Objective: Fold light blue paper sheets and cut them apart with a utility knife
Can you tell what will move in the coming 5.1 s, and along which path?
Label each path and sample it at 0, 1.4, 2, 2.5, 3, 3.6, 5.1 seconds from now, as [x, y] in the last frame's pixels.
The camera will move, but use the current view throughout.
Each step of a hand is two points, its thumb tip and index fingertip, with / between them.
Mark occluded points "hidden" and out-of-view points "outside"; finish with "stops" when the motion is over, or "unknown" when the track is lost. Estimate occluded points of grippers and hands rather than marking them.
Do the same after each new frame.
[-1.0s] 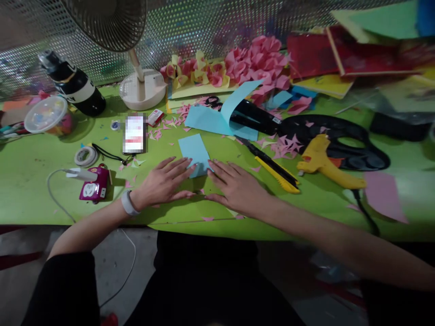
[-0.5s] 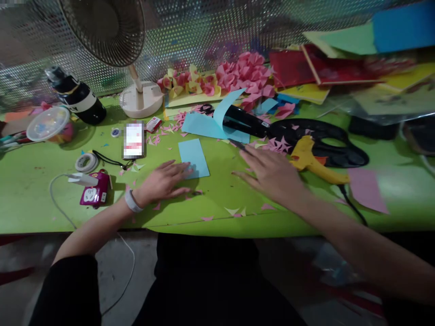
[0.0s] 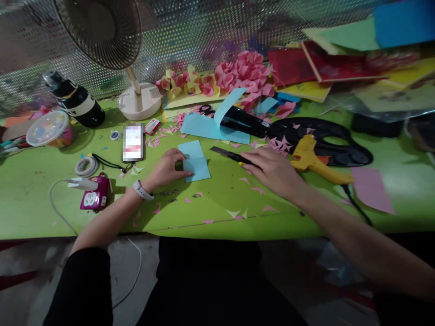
yellow and black utility knife: [241, 159] [233, 170] [233, 175] [229, 177] [225, 177] [222, 179] [265, 165]
left hand: [193, 174]/[184, 167] [189, 177]/[199, 164] [188, 177]/[199, 166] [186, 171]/[197, 162] [186, 172]/[198, 162] [185, 172]/[198, 162] [193, 189]/[191, 158]
right hand: [243, 165]/[233, 156] [232, 173]/[223, 170] [235, 178]/[224, 174] [231, 181]/[220, 176] [225, 183]/[219, 177] [219, 183]/[213, 177] [196, 185]/[192, 162]

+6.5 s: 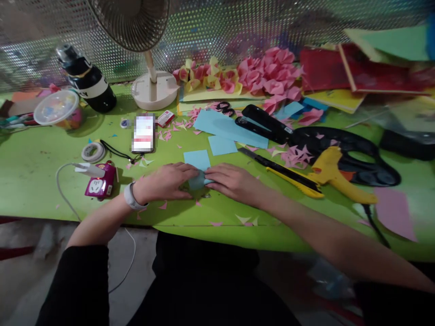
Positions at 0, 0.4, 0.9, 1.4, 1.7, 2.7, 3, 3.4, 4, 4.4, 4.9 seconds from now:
folded light blue paper: [197, 168] [199, 164] [207, 169] [210, 169] [210, 172] [209, 174] [209, 175] [209, 176] [208, 174] stops
left hand: [191, 194]/[200, 177] [198, 174]/[197, 169] [201, 163]/[202, 163] [201, 166]/[200, 160] [209, 175]/[198, 178] [210, 172]/[199, 182] [209, 171]/[197, 183] [209, 171]/[202, 178] [205, 168]/[202, 171] [204, 164]/[199, 167] [211, 190]/[204, 171]
right hand: [208, 184]/[201, 181] [214, 175]/[209, 173] [212, 181]/[209, 182] [215, 171]/[217, 170] [215, 170]/[220, 154] [215, 169]/[214, 156] [215, 168]/[214, 156] [214, 169]/[213, 156] [207, 179]/[210, 176] [206, 181]/[211, 179] [204, 181]/[211, 172]

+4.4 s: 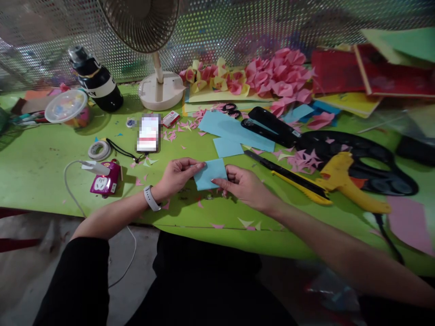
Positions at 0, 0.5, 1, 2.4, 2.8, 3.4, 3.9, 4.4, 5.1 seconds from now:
yellow and black utility knife: [290, 176] [290, 176] [290, 176] [290, 176] [290, 176] [284, 173] [284, 172] [262, 172] [247, 165]
folded light blue paper: [210, 175] [208, 174] [212, 171] [213, 159] [205, 172] [202, 168] [201, 165] [202, 165] [207, 167]
left hand: [207, 165]/[203, 168] [214, 191]/[207, 172] [211, 189]/[208, 167] [199, 176]/[195, 150] [199, 171]/[201, 149] [200, 167]/[199, 157] [196, 163]/[196, 152] [197, 164]/[197, 151] [198, 184]/[211, 168]
right hand: [209, 183]/[215, 181] [208, 182]/[215, 174] [212, 179]/[216, 169] [216, 173]/[225, 181] [210, 184]/[220, 189] [283, 169]/[284, 162] [284, 183]/[283, 169] [259, 179]/[257, 169] [242, 167]/[236, 164]

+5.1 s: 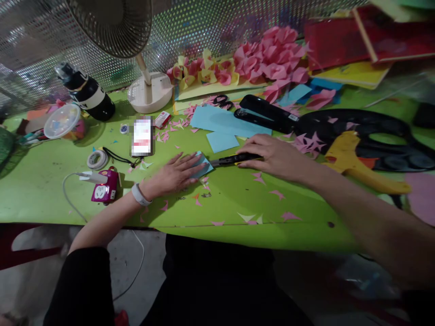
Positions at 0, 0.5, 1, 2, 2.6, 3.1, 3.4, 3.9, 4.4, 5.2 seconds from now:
yellow and black utility knife: [242, 158] [237, 164] [234, 168] [230, 174] [222, 186] [283, 158] [282, 157] [280, 155] [284, 163] [294, 179]
folded light blue paper: [203, 165] [201, 166] [201, 168] [201, 169] [201, 169] [206, 168] [203, 150] [204, 149] [205, 151] [207, 152]
small light blue paper piece: [222, 141] [222, 141] [222, 141] [222, 141] [222, 141] [222, 141] [222, 141] [222, 141] [213, 146] [215, 145]
left hand: [195, 183]/[207, 166] [198, 202]/[208, 171] [198, 200]/[204, 159] [200, 200]/[205, 160] [199, 201]/[206, 164] [199, 183]/[209, 167] [197, 164]/[205, 150] [203, 164]/[205, 148] [202, 174]/[205, 156] [205, 173]/[207, 150]
right hand: [238, 162]/[232, 159] [237, 166]/[228, 163] [236, 172]/[227, 168] [239, 176]/[230, 170] [231, 188]/[222, 184] [277, 159]/[274, 154] unknown

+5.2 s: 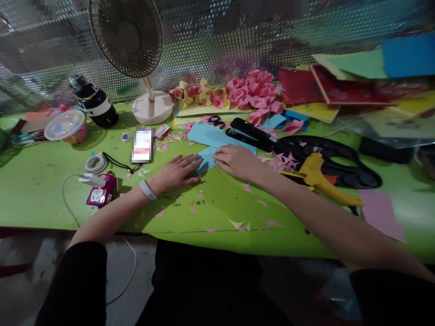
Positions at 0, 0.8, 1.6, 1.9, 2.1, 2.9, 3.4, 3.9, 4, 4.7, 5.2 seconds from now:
folded light blue paper: [203, 163] [199, 165] [197, 163] [180, 149] [178, 145] [176, 139] [179, 137] stops
long light blue paper strip: [219, 138] [219, 138] [219, 138] [219, 138] [219, 138] [219, 138] [208, 135] [209, 127] [209, 127] [217, 124] [198, 182]
left hand: [200, 182]/[203, 161] [200, 200]/[199, 172] [194, 198]/[192, 173] [167, 141]/[161, 133] [165, 135]/[163, 129] [168, 135]/[168, 128] [176, 146]/[177, 132] [178, 151]/[177, 134] [178, 152]/[178, 137] [182, 151]/[182, 143] [196, 169]/[195, 167]
right hand: [215, 160]/[212, 162] [205, 183]/[202, 164] [199, 194]/[198, 169] [177, 175]/[182, 155] [173, 170]/[179, 152] [181, 154]/[183, 138] [214, 139]/[211, 138] [213, 134]/[212, 139] [212, 132]/[214, 138] [213, 132]/[219, 141] [210, 188]/[199, 191]

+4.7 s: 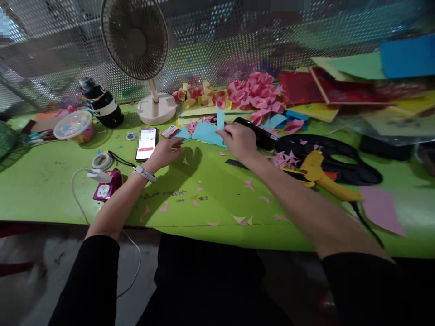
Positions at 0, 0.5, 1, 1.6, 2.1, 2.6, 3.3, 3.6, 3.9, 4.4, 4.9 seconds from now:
long light blue paper strip: [220, 122] [201, 175] [204, 170] [203, 167] [204, 165] [203, 166] [204, 165] [203, 166] [203, 166] [202, 167] [201, 171]
left hand: [186, 149]/[186, 142] [200, 166]/[198, 164] [192, 166]/[186, 158] [197, 183]/[197, 163] [202, 205]/[205, 192] [202, 210]/[204, 192] [203, 210]/[203, 189] [203, 209]/[202, 189] [204, 210]/[202, 190] [205, 213]/[200, 191] [201, 221]/[196, 189]
right hand: [216, 131]/[221, 140] [213, 185]/[202, 187] [213, 188]/[216, 193] [213, 193]/[208, 171] [209, 210]/[202, 184] [208, 211]/[202, 181] [207, 212]/[201, 182] [207, 211]/[201, 183] [207, 211]/[202, 180] [209, 215]/[202, 182] [198, 191]/[211, 196]

